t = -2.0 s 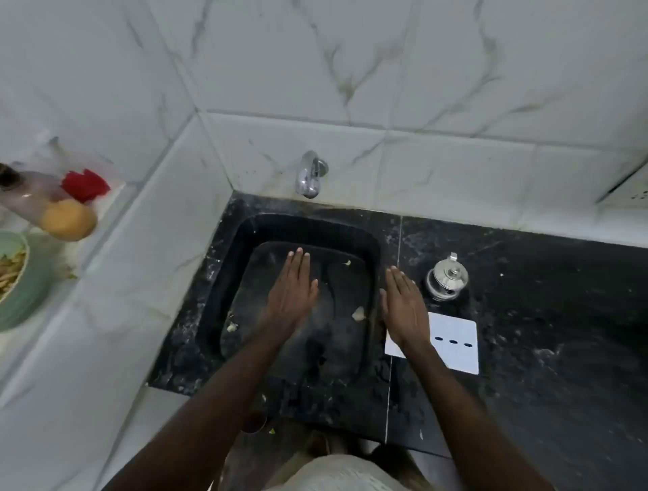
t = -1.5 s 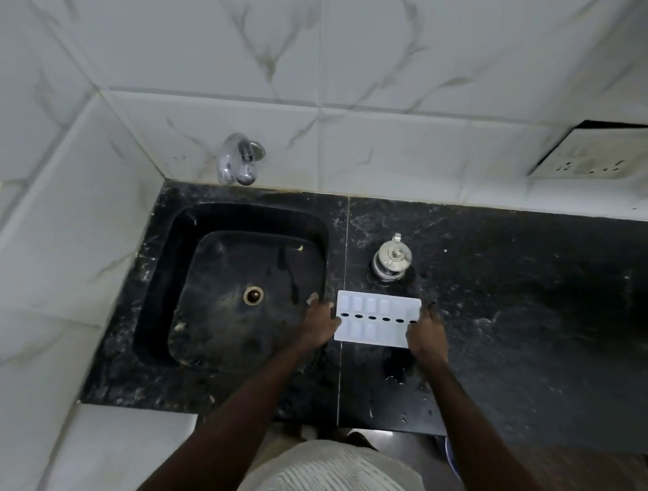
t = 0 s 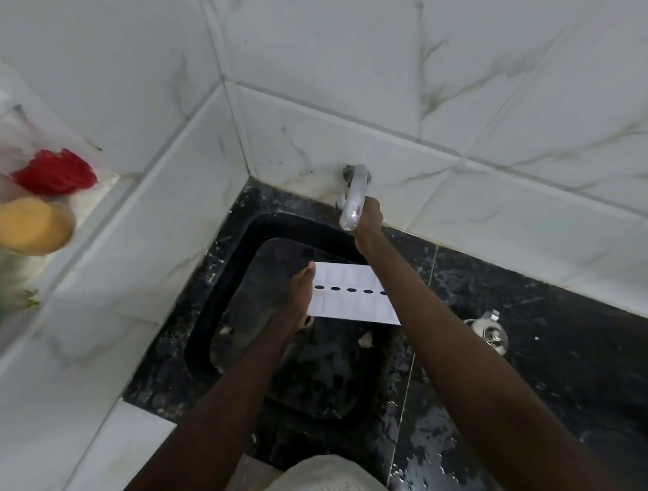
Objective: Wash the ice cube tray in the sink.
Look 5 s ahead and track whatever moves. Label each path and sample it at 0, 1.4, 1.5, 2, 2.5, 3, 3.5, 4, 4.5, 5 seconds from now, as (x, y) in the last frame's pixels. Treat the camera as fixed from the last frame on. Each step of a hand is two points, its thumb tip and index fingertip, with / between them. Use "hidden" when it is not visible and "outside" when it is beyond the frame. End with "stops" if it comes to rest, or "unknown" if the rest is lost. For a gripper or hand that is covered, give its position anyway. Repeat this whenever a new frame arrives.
white ice cube tray: (354, 293) (367, 305) (365, 309) (370, 308) (352, 313) (355, 307) (362, 311) (344, 309) (334, 303) (322, 320)
left hand: (314, 264)/(323, 273) (320, 279)/(327, 286) (316, 282)/(325, 288) (320, 276)/(328, 284) (304, 298)/(313, 306) (308, 283)/(314, 291) (312, 285)/(317, 294) (302, 285)/(305, 292) (294, 281)/(297, 288) (294, 287)/(302, 298)
right hand: (352, 203)/(344, 209) (337, 292)/(330, 284) (328, 300)/(321, 293) (333, 286)/(329, 284) (335, 301)/(331, 296) (327, 301)/(324, 299) (333, 296)/(332, 293) (326, 305)/(328, 295) (320, 305)/(323, 296) (338, 301)/(335, 296)

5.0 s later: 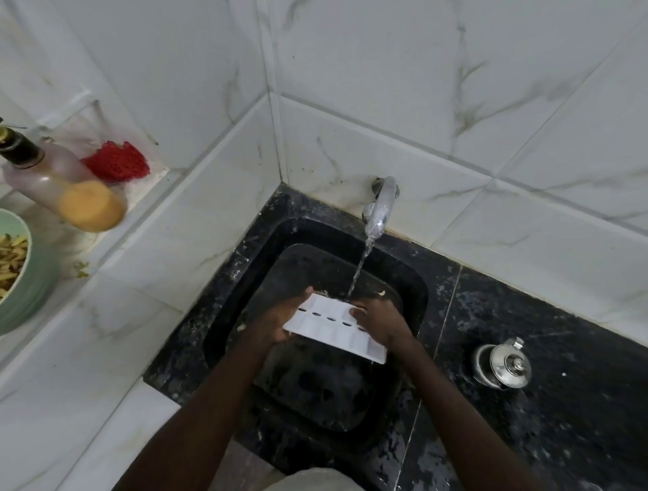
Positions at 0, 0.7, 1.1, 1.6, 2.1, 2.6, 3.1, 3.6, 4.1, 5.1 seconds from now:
white ice cube tray: (338, 325) (325, 307) (324, 303) (316, 306) (318, 302) (320, 299) (309, 300) (308, 305) (317, 305) (348, 310)
left hand: (314, 290)/(320, 303) (324, 308)/(316, 295) (324, 304)/(311, 291) (320, 304)/(303, 292) (323, 308)/(304, 290) (325, 306)/(305, 288) (313, 305)/(297, 288) (304, 308)/(294, 294) (312, 304)/(299, 288) (328, 294)/(325, 282)
right hand: (355, 309)/(353, 305) (347, 308)/(342, 299) (342, 304)/(340, 295) (350, 306)/(346, 299) (352, 309)/(347, 305) (340, 312)/(342, 301) (345, 319)/(344, 313) (358, 311)/(355, 298) (347, 312)/(346, 287) (331, 288)/(332, 263)

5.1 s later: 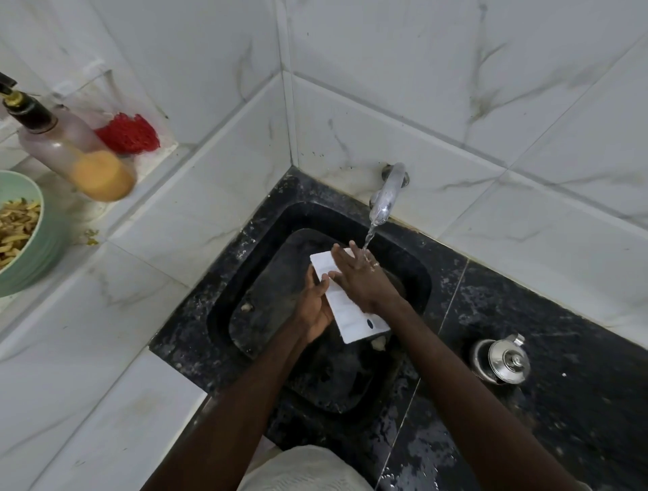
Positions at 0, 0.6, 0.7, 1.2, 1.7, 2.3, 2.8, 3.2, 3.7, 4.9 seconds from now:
white ice cube tray: (349, 296) (334, 284) (332, 285) (321, 274) (305, 277) (307, 283) (338, 335) (346, 322) (346, 322) (343, 305)
left hand: (330, 278)/(328, 266) (315, 272)/(309, 260) (314, 274)/(308, 262) (302, 271)/(292, 260) (293, 275)/(273, 269) (277, 288)/(288, 278) (332, 318)/(336, 311) (340, 299)/(343, 292) (334, 305)/(335, 297) (334, 293)/(338, 285)
right hand: (334, 273)/(336, 249) (332, 292)/(332, 265) (335, 301)/(334, 274) (338, 305)/(332, 280) (337, 312)/(335, 293) (338, 318)/(336, 305) (347, 298)/(347, 292) (341, 286)/(339, 280) (349, 279)/(346, 279) (338, 283)/(346, 273)

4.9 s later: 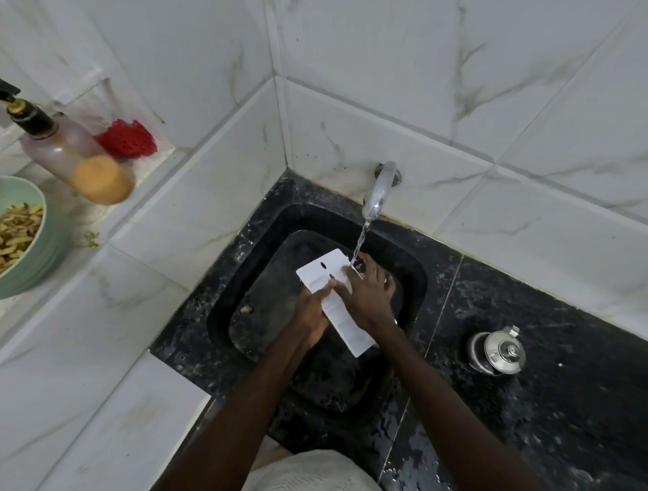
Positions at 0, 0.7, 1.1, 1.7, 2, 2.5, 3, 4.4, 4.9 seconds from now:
white ice cube tray: (340, 302) (339, 296) (340, 296) (322, 298) (324, 293) (330, 287) (323, 279) (315, 283) (302, 294)
left hand: (331, 290)/(335, 282) (327, 285)/(327, 278) (328, 287)/(328, 279) (317, 290)/(307, 283) (319, 289)/(307, 279) (322, 285)/(317, 275) (313, 275)/(306, 266) (305, 279)/(298, 270) (285, 284)/(280, 283)
right hand: (335, 280)/(343, 271) (353, 290)/(348, 280) (351, 291)/(346, 279) (356, 302)/(349, 296) (346, 297)/(336, 294) (350, 286)/(346, 282) (347, 288)/(344, 284) (344, 292)/(346, 293) (349, 305)/(347, 288)

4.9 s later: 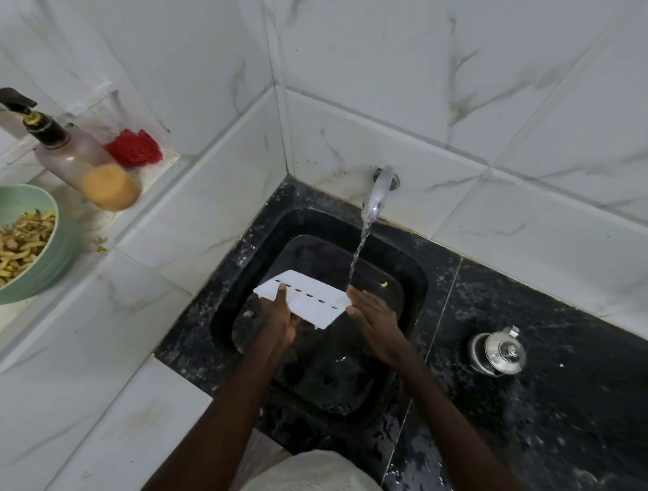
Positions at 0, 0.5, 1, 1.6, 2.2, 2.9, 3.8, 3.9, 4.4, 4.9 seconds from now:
white ice cube tray: (304, 297) (319, 287) (337, 291) (346, 300) (336, 284) (309, 283) (335, 294) (344, 300) (328, 264) (328, 293)
left hand: (287, 287)/(282, 287) (297, 272)/(304, 274) (315, 270)/(323, 274) (324, 271)/(331, 277) (315, 266)/(322, 269) (282, 274)/(280, 284) (314, 273)/(321, 277) (321, 276)/(328, 281) (320, 276)/(317, 262) (329, 313)/(336, 289)
right hand: (349, 306)/(347, 291) (355, 296)/(355, 275) (345, 280)/(353, 255) (327, 267)/(336, 243) (335, 296)/(340, 268) (342, 307)/(339, 287) (331, 292)/(333, 267) (336, 287)/(335, 261) (367, 272)/(358, 283) (374, 302)/(365, 296)

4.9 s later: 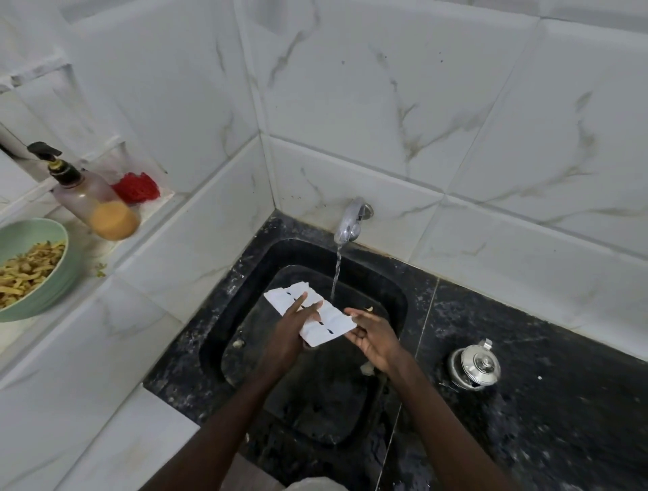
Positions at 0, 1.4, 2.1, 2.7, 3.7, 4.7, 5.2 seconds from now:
white ice cube tray: (310, 313) (328, 318) (338, 327) (338, 324) (316, 300) (341, 338) (331, 332)
left hand: (311, 330)/(317, 308) (325, 310)/(322, 307) (333, 319)/(328, 312) (331, 311)/(317, 308) (305, 298)/(301, 297) (328, 330)/(319, 323) (319, 326)/(312, 317)
right hand: (354, 320)/(346, 316) (327, 285)/(329, 276) (333, 294)/(340, 274) (329, 299)/(323, 284) (328, 318)/(326, 305) (335, 304)/(337, 283) (328, 309)/(331, 286)

